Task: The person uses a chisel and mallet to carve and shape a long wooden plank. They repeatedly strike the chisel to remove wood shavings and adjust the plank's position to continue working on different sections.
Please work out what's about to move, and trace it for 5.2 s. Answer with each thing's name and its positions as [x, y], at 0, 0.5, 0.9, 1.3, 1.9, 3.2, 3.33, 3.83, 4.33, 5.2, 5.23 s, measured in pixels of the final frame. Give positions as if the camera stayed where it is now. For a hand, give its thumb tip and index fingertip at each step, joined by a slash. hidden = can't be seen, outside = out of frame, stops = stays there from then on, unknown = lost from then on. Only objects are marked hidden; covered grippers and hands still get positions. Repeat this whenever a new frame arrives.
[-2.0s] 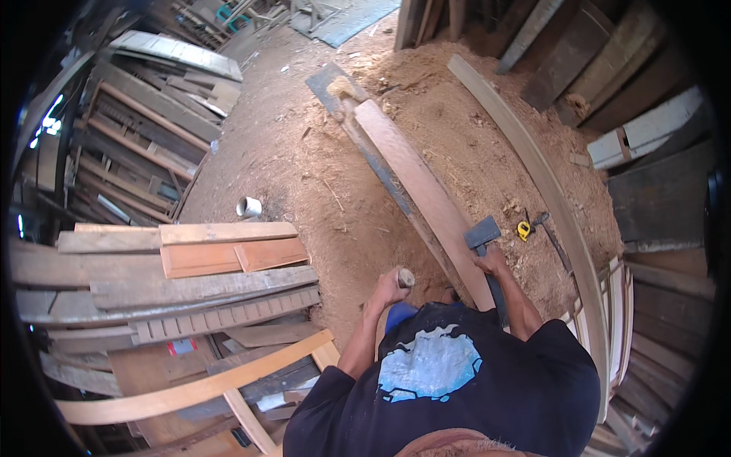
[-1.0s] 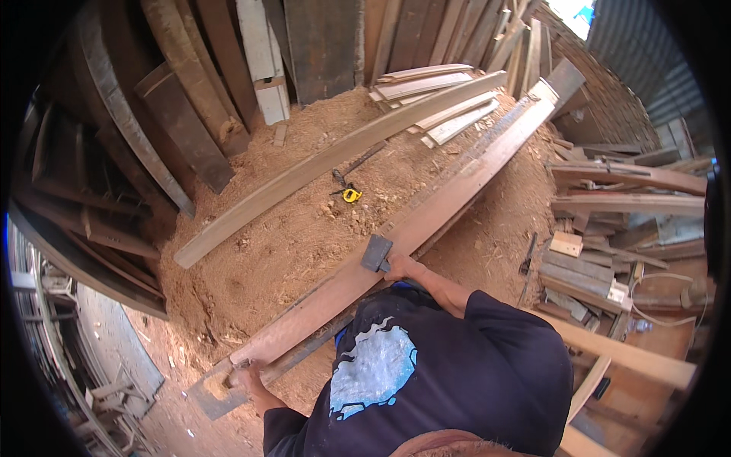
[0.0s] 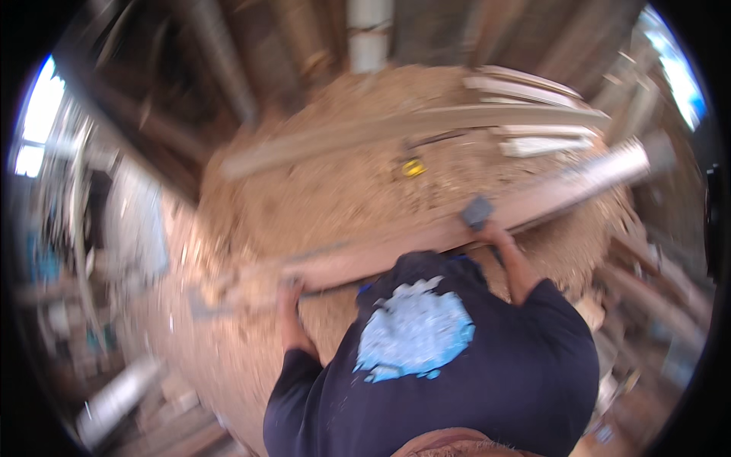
wooden-handled chisel: [292, 282] [297, 293] [245, 278] [252, 276] [269, 286] [272, 281] [272, 277] [274, 280] [262, 271] [288, 281] [291, 283]
black-handled hatchet (mallet): [479, 215] [405, 213] [258, 227] [221, 216] [250, 264] [255, 264] [235, 247] [250, 252] [232, 227] [263, 240] [264, 261]
long reddish wooden plank: [440, 234] [408, 254] [394, 256] stops
left hand: [303, 280]/[294, 279] [307, 292]/[299, 289] [254, 263]/[252, 269] [257, 260]/[256, 269] [273, 268]/[267, 269] [276, 262]/[269, 264] [280, 265]/[271, 265] [281, 265]/[273, 266] [266, 257]/[264, 263] [294, 263]/[286, 265] [295, 264]/[287, 266]
right hand: [469, 234]/[478, 223] [405, 232]/[413, 228] [269, 261]/[274, 248] [233, 257]/[238, 242] [268, 261]/[263, 255] [275, 256]/[273, 250] [260, 262]/[260, 255] [266, 259]/[261, 254] [252, 254]/[249, 245] [261, 261]/[258, 257] [271, 260]/[268, 256]

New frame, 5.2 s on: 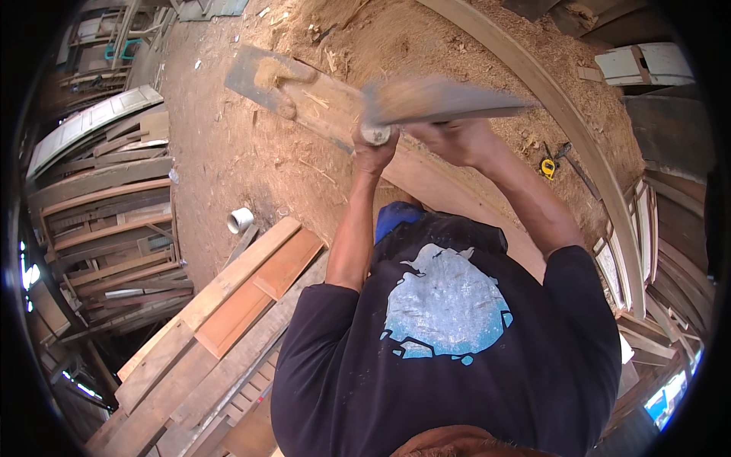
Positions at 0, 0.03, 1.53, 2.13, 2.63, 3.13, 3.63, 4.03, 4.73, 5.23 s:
wooden-handled chisel: [375, 134] [375, 139] [351, 94] [352, 94] [366, 118] [338, 89] [349, 92] [360, 91] stops
black-handled hatchet (mallet): [434, 103] [399, 115] [437, 65] [460, 44] [374, 91] [417, 33] [432, 24] [395, 45] [431, 35] [445, 32]
left hand: [398, 124]/[388, 118] [397, 126]/[388, 119] [375, 86]/[365, 90] [375, 89]/[363, 90] [382, 101]/[374, 94] [359, 79]/[349, 85] [370, 85]/[360, 89] [380, 89]/[370, 82] [382, 82]/[372, 85] [383, 87]/[373, 90]
right hand: [404, 117]/[409, 112] [409, 122]/[411, 115] [423, 110]/[426, 94] [423, 90]/[431, 85] [406, 101]/[407, 88] [397, 77]/[404, 70] [404, 67]/[414, 65] [401, 86]/[405, 78] [421, 79]/[421, 65] [428, 75]/[435, 73]

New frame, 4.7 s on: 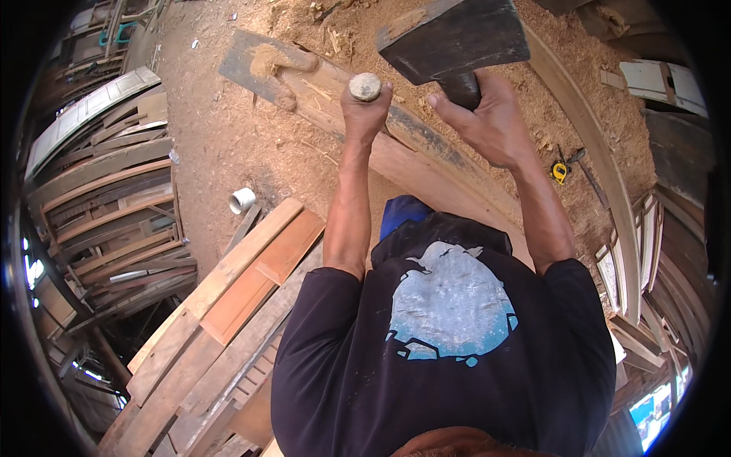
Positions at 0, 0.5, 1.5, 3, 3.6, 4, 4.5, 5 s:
wooden-handled chisel: [365, 88] [368, 92] [370, 93] [392, 100] [381, 94] [384, 95] [405, 112] [403, 112]
black-handled hatchet (mallet): [455, 46] [472, 44] [467, 44] [451, 53] [472, 54] [496, 44] [430, 89] [438, 84]
left hand: [391, 83]/[380, 86] [392, 89]/[381, 92] [394, 90]/[384, 92] [414, 99]/[403, 95] [405, 91]/[395, 96] [407, 94]/[396, 93] [427, 106]/[417, 92] [423, 111]/[416, 99]
right hand: [440, 100]/[440, 80] [448, 98]/[456, 91] [447, 98]/[451, 79] [445, 105]/[451, 89] [461, 107]/[465, 88] [473, 96]/[477, 83] [457, 120]/[457, 101] [455, 129]/[454, 107]

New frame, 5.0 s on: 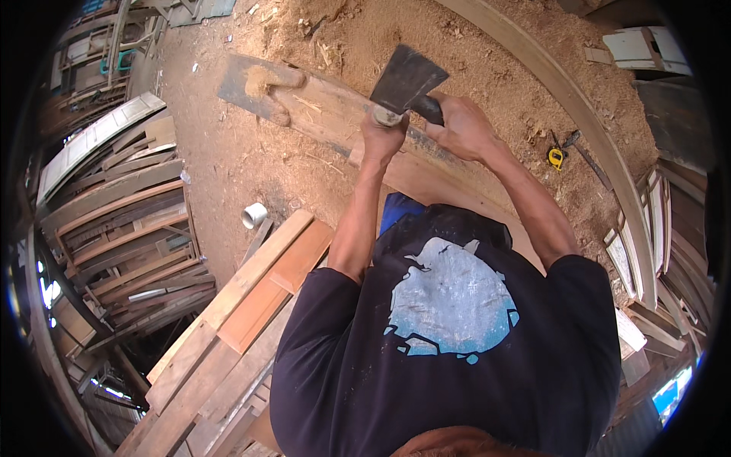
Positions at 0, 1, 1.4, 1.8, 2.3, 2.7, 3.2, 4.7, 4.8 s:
wooden-handled chisel: [386, 117] [394, 125] [374, 106] [389, 113] [393, 123] [368, 125] [488, 177] [525, 289] [524, 284]
black-handled hatchet (mallet): [410, 85] [407, 96] [445, 45] [401, 87] [411, 95] [464, 124] [508, 141] [582, 257] [580, 244]
long reddish wooden plank: [480, 205] [480, 205] [480, 205] [480, 205] [480, 205] [480, 205] [480, 205] [506, 229] [503, 232]
left hand: [405, 113]/[396, 102] [413, 120]/[403, 107] [398, 103]/[387, 107] [411, 105]/[401, 103] [414, 118]/[403, 105] [396, 114]/[383, 117] [490, 235]/[503, 226] [470, 209]/[481, 202] [471, 215]/[481, 209]
right hand: [431, 126]/[429, 104] [440, 132]/[436, 110] [439, 98]/[446, 82] [434, 116]/[433, 97] [437, 137]/[437, 119] [445, 157]/[448, 148] [487, 162]/[486, 165] [561, 257]/[561, 251] [557, 247]/[557, 242]

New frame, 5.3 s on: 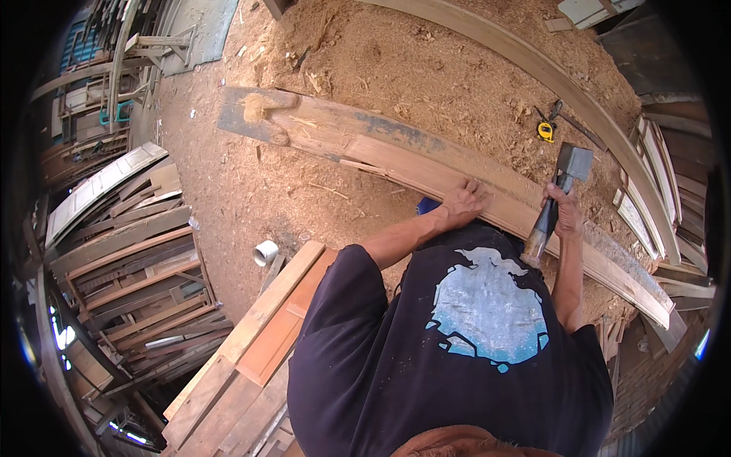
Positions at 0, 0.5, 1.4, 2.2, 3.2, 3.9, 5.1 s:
wooden-handled chisel: [538, 236] [541, 239] [515, 268] [431, 292] [369, 281] [325, 247] [286, 188]
black-handled hatchet (mallet): [570, 170] [574, 176] [568, 233] [492, 288] [419, 306] [370, 284] [320, 232]
long reddish wooden plank: [505, 214] [512, 204] [505, 218] [498, 194] [493, 178] [535, 205] [501, 181]
left hand: [480, 207]/[489, 196] [476, 197]/[485, 189] [468, 206]/[496, 198] [380, 150]/[408, 129] [379, 149]/[410, 119] [391, 148]/[422, 120] [388, 138]/[433, 120]
right hand: [549, 185]/[549, 181] [552, 189]/[553, 185] [549, 230]/[548, 228] [472, 279]/[473, 276] [411, 293]/[411, 290] [361, 265]/[360, 265] [316, 212]/[315, 210]

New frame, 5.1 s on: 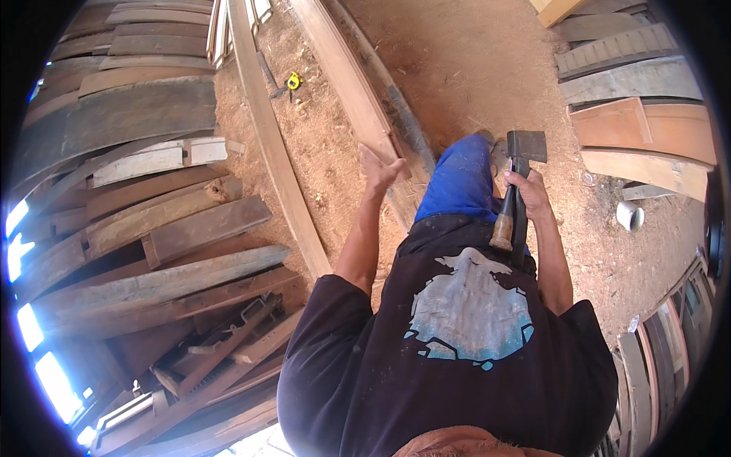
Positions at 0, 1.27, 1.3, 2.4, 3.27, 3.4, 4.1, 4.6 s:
wooden-handled chisel: [505, 223] [408, 92] [408, 91] [410, 99] [398, 99] [401, 102] [414, 110] [405, 112]
black-handled hatchet (mallet): [524, 153] [506, 166] [508, 165] [519, 149] [489, 101] [500, 99] [491, 99] [467, 106]
left hand: [403, 163]/[360, 144] [431, 102]/[421, 89] [430, 102]/[421, 90] [429, 106]/[423, 99] [419, 106]/[412, 101] [421, 109]/[414, 103] [432, 119]/[426, 112] [426, 120]/[420, 112]
right hand: [507, 172]/[508, 175] [464, 179]/[471, 176] [465, 180]/[472, 177] [473, 161]/[481, 152] [463, 131]/[465, 114] [470, 130]/[473, 113] [465, 131]/[468, 114] [454, 140]/[465, 127]

